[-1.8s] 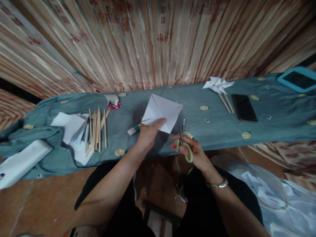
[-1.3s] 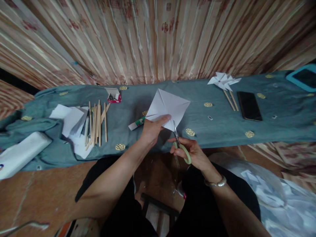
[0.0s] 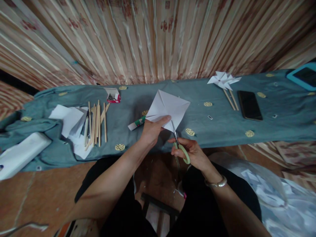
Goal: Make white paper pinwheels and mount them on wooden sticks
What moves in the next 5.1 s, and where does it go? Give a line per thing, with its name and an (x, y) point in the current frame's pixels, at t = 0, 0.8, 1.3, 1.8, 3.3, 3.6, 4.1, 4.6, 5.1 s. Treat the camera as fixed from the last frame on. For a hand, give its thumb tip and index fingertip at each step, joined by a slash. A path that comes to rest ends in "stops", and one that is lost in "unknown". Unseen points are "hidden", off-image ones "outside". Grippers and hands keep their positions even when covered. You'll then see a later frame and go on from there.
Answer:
white paper square with diagonal cuts: (168, 111) (167, 110) (169, 113) (170, 114) (169, 114) (169, 112) (174, 116) stops
green-handled scissors: (177, 142) (177, 142) (178, 141) (178, 141) (178, 140) (178, 141) (202, 126) (205, 123) (208, 120)
left hand: (171, 117)/(167, 112) (170, 118)/(166, 110) (170, 120)/(166, 114) (171, 122)/(168, 117) (171, 122)/(169, 119) (171, 120)/(169, 117) (177, 121)/(174, 118) (161, 118)/(157, 109) (138, 128)/(138, 122)
right hand: (172, 152)/(168, 144) (171, 153)/(169, 145) (171, 152)/(170, 145) (170, 151)/(170, 144) (171, 149)/(172, 144) (170, 149)/(170, 144) (196, 127)/(199, 123) (201, 127)/(207, 122) (201, 126)/(210, 119)

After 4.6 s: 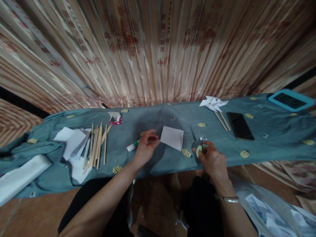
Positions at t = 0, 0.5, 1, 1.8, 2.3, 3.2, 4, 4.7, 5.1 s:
green-handled scissors: (200, 144) (203, 141) (197, 138) (200, 139) stops
green and white glue stick: (136, 144) (139, 142) (141, 144) (161, 158) (177, 142) (187, 122) (179, 129) (175, 129) (173, 129)
white glue stick cap: (130, 147) (131, 148) (135, 155) (151, 164) (141, 144) (135, 142) stops
left hand: (159, 140)/(156, 132) (137, 149)/(138, 143) (140, 148)/(143, 149) (159, 164)/(164, 166) (144, 147)/(149, 141) (173, 155)/(174, 142) (175, 158)/(174, 143) stops
right hand: (197, 148)/(203, 143) (198, 147)/(206, 140) (203, 143)/(202, 139) (162, 162)/(158, 155) (181, 137)/(177, 141) (182, 123)/(186, 126) (174, 134)/(178, 134) (172, 133)/(176, 134) (170, 134)/(174, 134)

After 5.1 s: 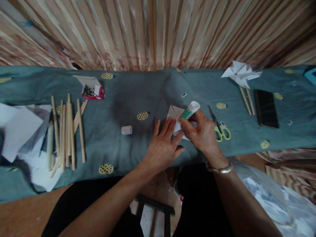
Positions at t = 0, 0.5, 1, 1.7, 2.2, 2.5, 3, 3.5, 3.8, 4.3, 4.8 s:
green and white glue stick: (188, 113) (189, 116) (192, 118) (194, 116) (192, 113) (190, 113) (189, 116) (193, 118) (218, 112) (223, 115) (187, 131)
white glue stick cap: (127, 130) (127, 130) (127, 130) (127, 130) (127, 130) (127, 130) (127, 130) (127, 130) (127, 130) (132, 130) (137, 130)
left hand: (183, 149)/(183, 132) (183, 149)/(183, 131) (183, 148)/(184, 130) (183, 148)/(184, 131) (182, 148)/(184, 131) (182, 149)/(183, 131) (183, 148)/(183, 131) (182, 148)/(184, 131) (182, 148)/(183, 132) (156, 131)/(153, 113) (137, 133)/(140, 125)
right hand: (180, 119)/(185, 119) (181, 123)/(186, 122) (184, 125)/(188, 123) (186, 122)/(190, 120) (183, 120)/(188, 119) (182, 120)/(186, 119) (181, 122)/(185, 121) (184, 125)/(189, 123) (204, 117)/(208, 114) (225, 113)/(219, 117) (189, 135)/(188, 130)

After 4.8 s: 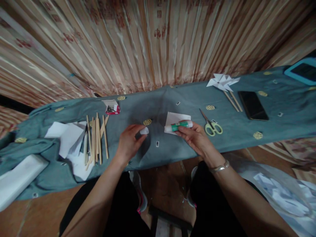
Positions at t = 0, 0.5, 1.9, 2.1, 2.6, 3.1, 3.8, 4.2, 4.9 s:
white paper square with diagonal cuts: (178, 121) (178, 121) (178, 121) (178, 121) (178, 121) (177, 124) (178, 123) (179, 135) (180, 135)
green and white glue stick: (179, 126) (172, 129) (169, 131) (167, 133) (143, 130) (127, 129) stops
white glue stick cap: (144, 131) (153, 132) (156, 134) (155, 135) (133, 134) (119, 134) stops
left hand: (145, 134)/(146, 128) (154, 134)/(156, 128) (157, 136)/(159, 130) (157, 137)/(158, 132) (138, 136)/(139, 131) (160, 137)/(161, 130) (179, 134)/(177, 136) (179, 148)/(181, 145) (179, 148)/(184, 144)
right hand: (179, 128)/(180, 126) (173, 131)/(175, 128) (169, 133)/(172, 130) (167, 134)/(169, 133) (177, 133)/(176, 130) (191, 137)/(183, 129) (190, 137)/(184, 130) (184, 143)/(184, 143) (184, 142)/(184, 143)

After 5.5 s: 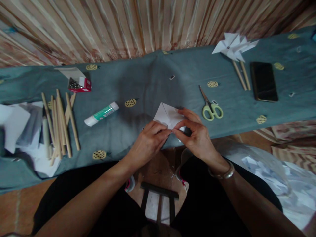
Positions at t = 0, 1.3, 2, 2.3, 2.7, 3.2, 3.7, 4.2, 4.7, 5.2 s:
left hand: (169, 137)/(175, 133) (170, 137)/(175, 135) (170, 136)/(174, 135) (169, 135)/(175, 135) (169, 136)/(174, 135) (167, 134)/(171, 132) (161, 135)/(164, 129) (163, 137)/(165, 135) (166, 143)/(165, 139) (165, 143)/(170, 138)
right hand: (174, 129)/(175, 131) (176, 128)/(174, 132) (175, 129)/(174, 131) (176, 130)/(171, 128) (176, 131)/(168, 128) (186, 126)/(176, 118) (182, 129)/(174, 119) (185, 137)/(174, 126) (174, 135)/(172, 137) (171, 131)/(169, 133)

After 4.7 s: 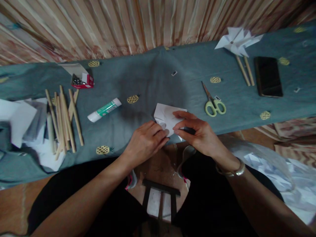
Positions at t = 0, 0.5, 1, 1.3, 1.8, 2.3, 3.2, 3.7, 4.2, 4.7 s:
white paper square with diagonal cuts: (169, 120) (168, 119) (168, 118) (167, 118) (167, 118) (167, 118) (167, 118) (167, 118) (170, 120) (164, 116)
left hand: (168, 138)/(167, 135) (167, 138)/(172, 133) (167, 138)/(171, 134) (167, 137)/(171, 133) (167, 137)/(170, 134) (168, 138)/(171, 134) (167, 138)/(171, 135) (167, 139)/(171, 135) (165, 138)/(170, 133) (163, 130)/(164, 125)
right hand: (176, 130)/(174, 132) (173, 126)/(171, 128) (172, 127)/(171, 128) (173, 125)/(172, 128) (171, 125)/(171, 126) (171, 126)/(171, 126) (171, 127)/(168, 125) (174, 130)/(165, 127) (186, 122)/(176, 111) (184, 123)/(175, 113)

